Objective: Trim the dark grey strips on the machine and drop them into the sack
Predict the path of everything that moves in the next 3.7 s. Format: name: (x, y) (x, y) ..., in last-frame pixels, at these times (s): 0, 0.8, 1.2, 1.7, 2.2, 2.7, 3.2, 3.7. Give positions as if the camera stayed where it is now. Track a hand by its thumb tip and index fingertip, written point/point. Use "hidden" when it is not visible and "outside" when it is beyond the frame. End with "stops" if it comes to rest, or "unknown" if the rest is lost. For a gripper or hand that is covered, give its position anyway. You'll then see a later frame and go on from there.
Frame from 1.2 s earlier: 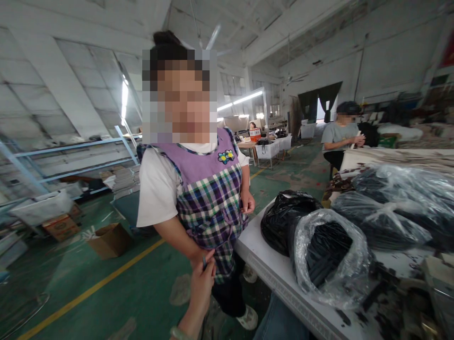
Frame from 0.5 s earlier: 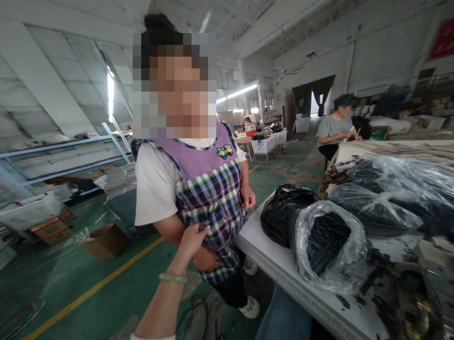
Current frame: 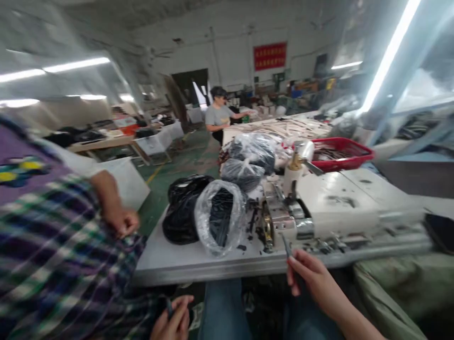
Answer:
dark grey strip: (121, 319) (265, 272) (249, 284) (246, 285) (272, 292) (271, 291) (282, 314) (275, 270)
dark grey strip: (289, 252) (294, 251) (294, 215) (304, 214) hidden hidden hidden hidden
right hand: (289, 259)/(289, 269) (292, 234)/(285, 240) (293, 215)/(293, 225) (307, 211)/(304, 221) (441, 324)/(452, 322) (269, 310)/(278, 318) (281, 306)/(277, 320) (284, 268)/(283, 284)

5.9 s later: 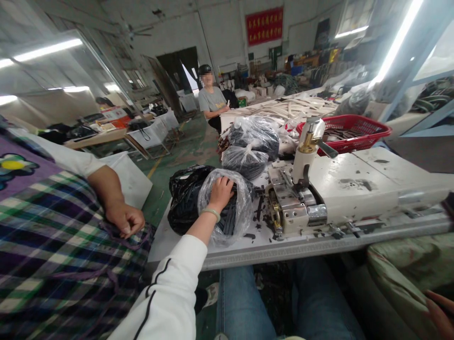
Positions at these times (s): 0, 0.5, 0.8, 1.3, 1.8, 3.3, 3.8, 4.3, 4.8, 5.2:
bunch of dark grey strips: hidden hidden hidden (218, 199) (213, 190) (214, 190) (215, 191) (218, 195) (224, 201) (222, 204)
left hand: (231, 191)/(234, 184) (232, 188)/(233, 181) (231, 194)/(235, 188) (220, 197)/(222, 193) (214, 191)/(217, 186) (220, 190)/(209, 181) (216, 189)/(209, 186) (223, 194)/(203, 190) (225, 200)/(215, 199) (231, 204)/(212, 203)

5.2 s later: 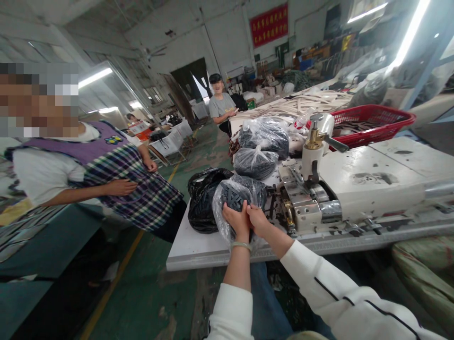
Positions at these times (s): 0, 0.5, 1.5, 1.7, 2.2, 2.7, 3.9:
bunch of dark grey strips: (235, 202) (231, 201) (227, 202) (228, 203) (228, 204) (225, 211) (210, 217)
left hand: (244, 202)/(226, 202) (233, 203)/(220, 200) (235, 207)/(213, 199) (235, 207)/(212, 199) (229, 206)/(216, 199) (228, 205)/(224, 201) (211, 203)/(210, 209)
right hand: (245, 206)/(243, 209) (251, 206)/(247, 206) (237, 205)/(231, 202) (238, 210)/(233, 205) (238, 208)/(232, 207) (231, 208)/(227, 212) unknown

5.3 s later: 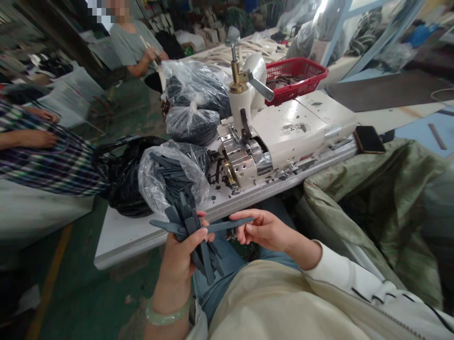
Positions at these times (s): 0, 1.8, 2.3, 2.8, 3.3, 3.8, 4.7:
bunch of dark grey strips: (190, 234) hidden outside (193, 207) (184, 214) (179, 217) (190, 224)
dark grey strip: (228, 225) hidden (206, 230) (247, 160) (249, 168) (245, 154) (251, 187)

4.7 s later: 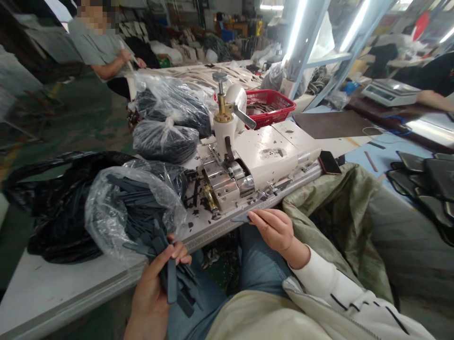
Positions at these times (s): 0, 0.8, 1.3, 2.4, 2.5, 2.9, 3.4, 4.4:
bunch of dark grey strips: (172, 270) (169, 271) (193, 263) (192, 264) (191, 262) (189, 262) (199, 267) (209, 281)
dark grey strip: (243, 218) (245, 180) hidden hidden hidden hidden hidden hidden
dark grey strip: hidden hidden hidden (227, 219) (235, 190) (237, 182) (326, 209) hidden
left hand: (177, 247)/(173, 238) (174, 251)/(169, 242) (200, 243)/(196, 232) (205, 243)/(199, 237) (201, 243)/(195, 238) (201, 243)/(195, 238) (203, 242)/(204, 238) (222, 257)/(220, 256)
right hand: (254, 224)/(245, 218) (248, 175)/(247, 185) (318, 233)/(318, 230) (230, 221)/(231, 229) (236, 194)/(237, 202) (236, 181)/(237, 190) (330, 209)/(332, 208) (240, 217)/(242, 227)

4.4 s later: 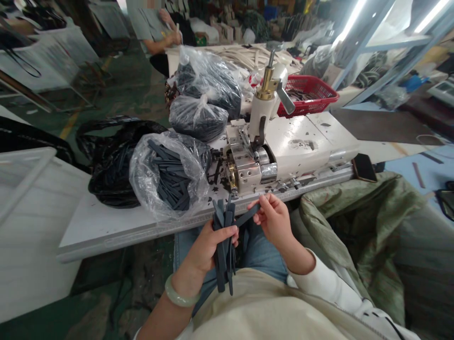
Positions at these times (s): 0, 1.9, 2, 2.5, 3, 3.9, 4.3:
bunch of dark grey strips: (224, 246) (226, 240) (232, 240) (219, 247) (216, 240) (208, 237) (212, 236)
dark grey strip: (248, 215) (359, 224) hidden hidden hidden hidden hidden
dark grey strip: hidden hidden hidden (244, 215) (242, 225) (250, 218) (266, 213)
left hand: (239, 229)/(236, 228) (240, 226)/(239, 220) (248, 229)/(244, 224) (236, 232)/(233, 227) (228, 223)/(228, 219) (218, 220)/(217, 215) (222, 222)/(221, 217)
right hand: (261, 197)/(260, 207) (347, 216)/(349, 215) (307, 209)/(299, 209) (256, 193)/(254, 209) (254, 222)/(249, 223) (249, 216)/(250, 219) (266, 217)/(269, 219)

